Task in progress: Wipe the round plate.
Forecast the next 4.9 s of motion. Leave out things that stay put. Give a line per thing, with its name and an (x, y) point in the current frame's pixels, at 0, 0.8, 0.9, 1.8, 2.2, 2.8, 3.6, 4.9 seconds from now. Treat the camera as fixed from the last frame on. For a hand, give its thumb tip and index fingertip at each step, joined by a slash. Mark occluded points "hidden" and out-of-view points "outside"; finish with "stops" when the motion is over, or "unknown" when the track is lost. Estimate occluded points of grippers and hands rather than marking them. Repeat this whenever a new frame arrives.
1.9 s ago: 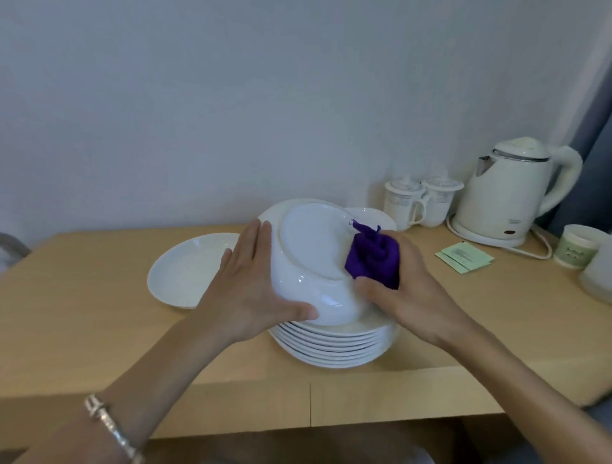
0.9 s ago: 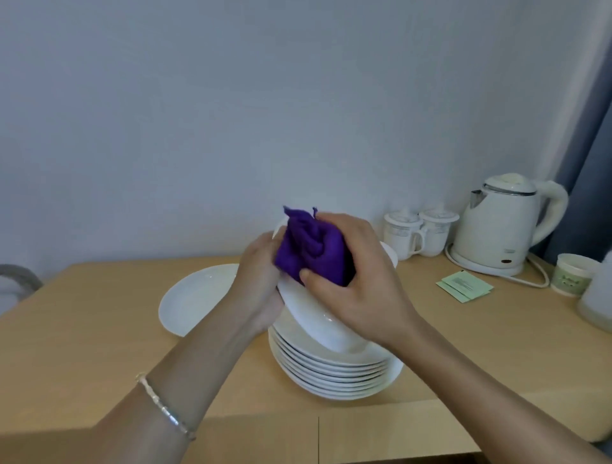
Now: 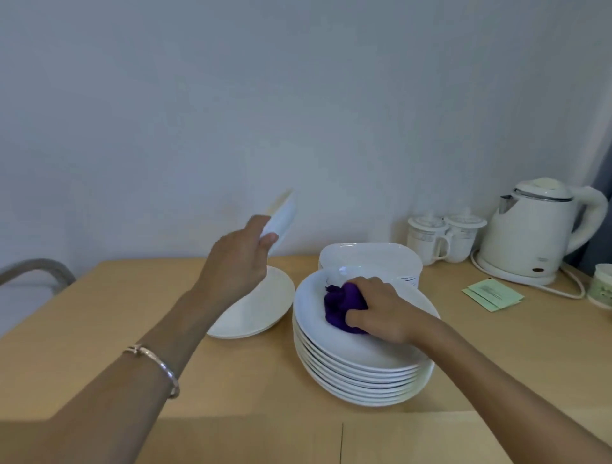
purple cloth: (345, 306) (346, 308) (350, 311) (349, 339) (364, 293) (349, 285) (397, 323) (430, 302)
round white plate: (271, 228) (241, 291) stops
left hand: (270, 228)/(268, 218) (267, 314)/(264, 315) (269, 314)/(264, 316) (333, 292)/(310, 252) (325, 291)/(305, 254) (335, 293)/(317, 266) (334, 300)/(308, 259) (410, 369)/(388, 359)
right hand: (343, 319)/(345, 302) (345, 321)/(344, 303) (348, 322)/(343, 303) (332, 347)/(317, 329) (360, 298)/(350, 277) (349, 288)/(344, 267) (394, 327)/(388, 327) (426, 287)/(412, 274)

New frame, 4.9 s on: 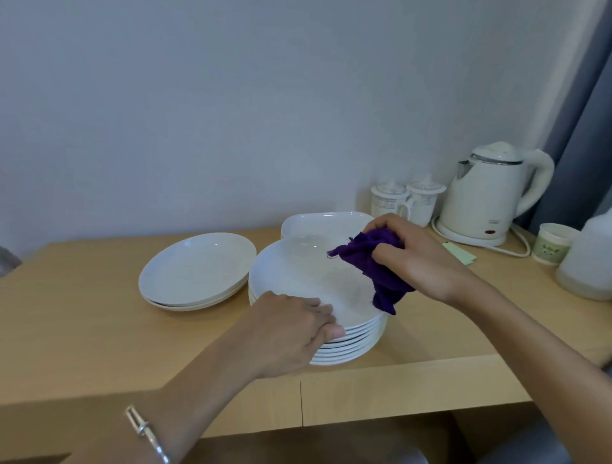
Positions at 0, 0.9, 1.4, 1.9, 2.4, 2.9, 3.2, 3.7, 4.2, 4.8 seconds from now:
purple cloth: (376, 262) (391, 357) (390, 354) (366, 269) (319, 229) (292, 246) (307, 227) (300, 236) (288, 202) (324, 291)
round white plate: (320, 282) (322, 283) (325, 283) (309, 222) (298, 262) (292, 266) (298, 266) (298, 268) (301, 267) (304, 270)
left hand: (353, 326)/(341, 320) (326, 323)/(337, 312) (344, 309)/(334, 315) (280, 166)/(273, 211) (239, 225)/(256, 232) (296, 273)/(270, 238) (292, 273)/(269, 227) (290, 316)/(267, 222) (293, 313)/(256, 222) (299, 322)/(273, 229)
right hand: (372, 248)/(359, 237) (396, 366)/(363, 328) (392, 362)/(364, 329) (365, 278)/(345, 242) (314, 233)/(314, 210) (280, 249)/(281, 222) (297, 230)/(299, 217) (288, 234)/(290, 218) (268, 194)/(276, 199) (326, 329)/(311, 261)

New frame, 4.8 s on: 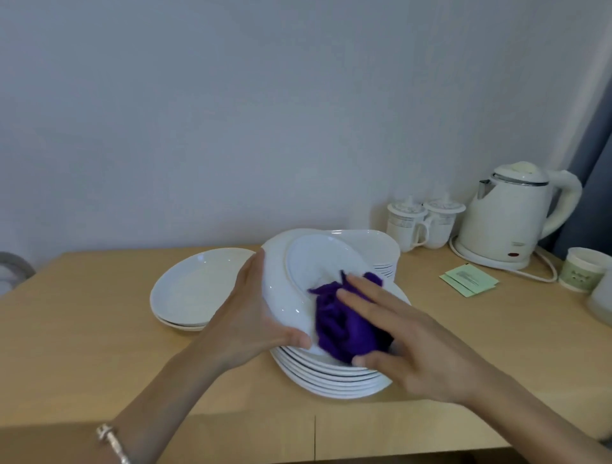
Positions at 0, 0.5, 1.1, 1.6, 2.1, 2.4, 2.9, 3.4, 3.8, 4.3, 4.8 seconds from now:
purple cloth: (347, 320) (259, 231) (326, 278) (314, 280) (294, 268) (329, 239) (284, 231) (382, 281) (331, 293) (352, 271) (312, 311)
round white plate: (323, 295) (309, 289) (321, 292) (316, 292) (317, 292) (322, 290) (321, 292) (321, 292) (322, 295) (293, 245) (213, 249)
left hand: (319, 354)/(292, 250) (281, 294)/(240, 224) (322, 348)/(286, 242) (320, 347)/(281, 239) (322, 348)/(284, 242) (322, 345)/(280, 241) (319, 344)/(293, 253) (320, 346)/(290, 263) (270, 258)/(273, 273) (262, 197)/(271, 201) (236, 250)/(231, 243)
right hand: (348, 361)/(333, 287) (256, 235)/(263, 204) (320, 296)/(315, 248) (296, 287)/(297, 262) (275, 271)/(279, 249) (318, 240)/(325, 226) (269, 231)/(278, 218) (365, 270)/(374, 261) (315, 295)/(318, 270) (334, 271)/(342, 253) (297, 318)/(305, 298)

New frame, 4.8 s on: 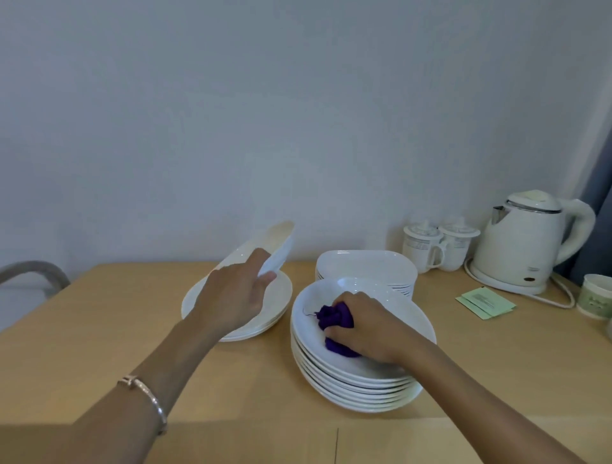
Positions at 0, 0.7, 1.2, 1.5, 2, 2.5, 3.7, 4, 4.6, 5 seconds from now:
purple cloth: (337, 326) (339, 324) (340, 327) (322, 322) (383, 351) (354, 301) (312, 311) (369, 314) (413, 309) (450, 362)
round white plate: (249, 264) (235, 295) stops
left hand: (270, 265)/(264, 260) (259, 313)/(266, 302) (274, 321)/(273, 300) (312, 297)/(306, 270) (313, 308)/(300, 278) (304, 314)/(302, 284) (322, 309)/(294, 274) (317, 316)/(305, 288) (391, 375)/(388, 369) (389, 376)/(385, 370)
right hand: (323, 332)/(329, 314) (324, 331)/(331, 313) (330, 343)/(327, 312) (312, 336)/(301, 302) (376, 359)/(360, 342) (353, 309)/(345, 289) (303, 322)/(294, 306) (363, 319)/(358, 296) (397, 292)/(390, 278) (445, 368)/(419, 333)

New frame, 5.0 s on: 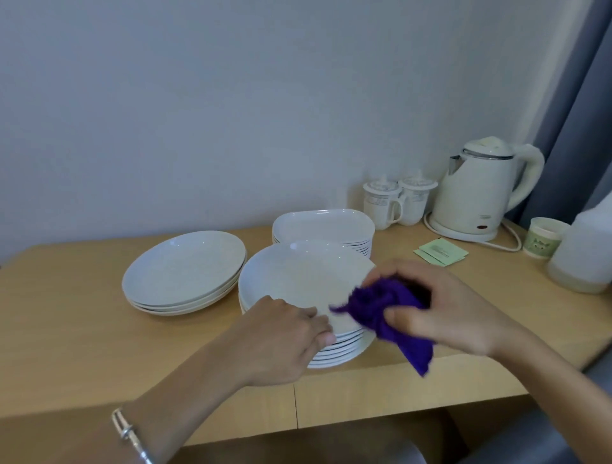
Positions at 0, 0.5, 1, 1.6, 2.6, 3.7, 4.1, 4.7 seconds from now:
purple cloth: (387, 314) (381, 368) (364, 301) (311, 238) (271, 241) (319, 295) (230, 242) (304, 231)
round white plate: (309, 290) (313, 291) (319, 247) (294, 268) (285, 272) (289, 270) (288, 262) (293, 269)
left hand: (330, 334)/(335, 327) (334, 338)/(335, 330) (316, 216)/(307, 257) (234, 235)/(251, 242) (298, 319)/(243, 230) (287, 309)/(262, 240) (252, 299)/(181, 220) (301, 314)/(240, 233)
right hand: (383, 320)/(358, 289) (378, 386)/(337, 343) (357, 318)/(352, 293) (301, 242)/(309, 211) (257, 245)/(265, 209) (316, 336)/(299, 272) (222, 261)/(224, 211) (299, 247)/(292, 209)

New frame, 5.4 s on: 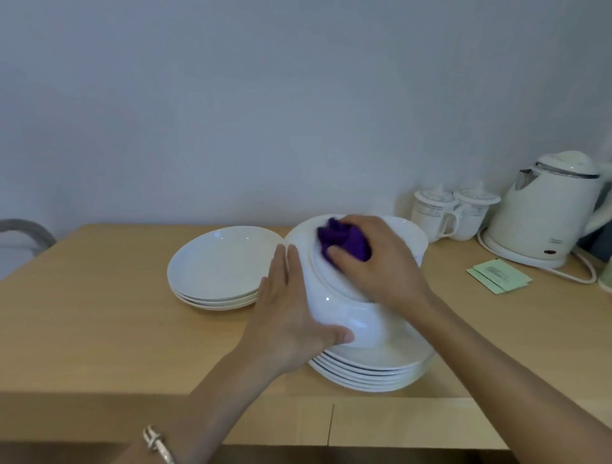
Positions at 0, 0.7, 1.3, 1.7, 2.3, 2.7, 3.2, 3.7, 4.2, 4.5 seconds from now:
purple cloth: (343, 241) (382, 223) (354, 283) (337, 202) (304, 257) (354, 236) (367, 281) (371, 271) (336, 297) (336, 295)
round white plate: (346, 280) (348, 278) (336, 279) (349, 279) (352, 278) (346, 278) (343, 277) (301, 205) (239, 187) (224, 245)
left hand: (353, 326)/(286, 235) (354, 325)/(294, 235) (362, 337)/(298, 247) (353, 332)/(296, 243) (358, 338)/(314, 245) (353, 334)/(300, 254) (292, 238)/(299, 249) (259, 160)/(272, 162) (241, 194)/(232, 184) (261, 254)/(256, 240)
right hand: (330, 245)/(337, 219) (365, 212)/(372, 218) (333, 294)/(349, 233) (322, 205)/(334, 171) (307, 273)/(295, 244) (357, 251)/(356, 226) (370, 298)/(362, 267) (362, 276)/(361, 255) (343, 301)/(320, 276) (343, 299)/(321, 273)

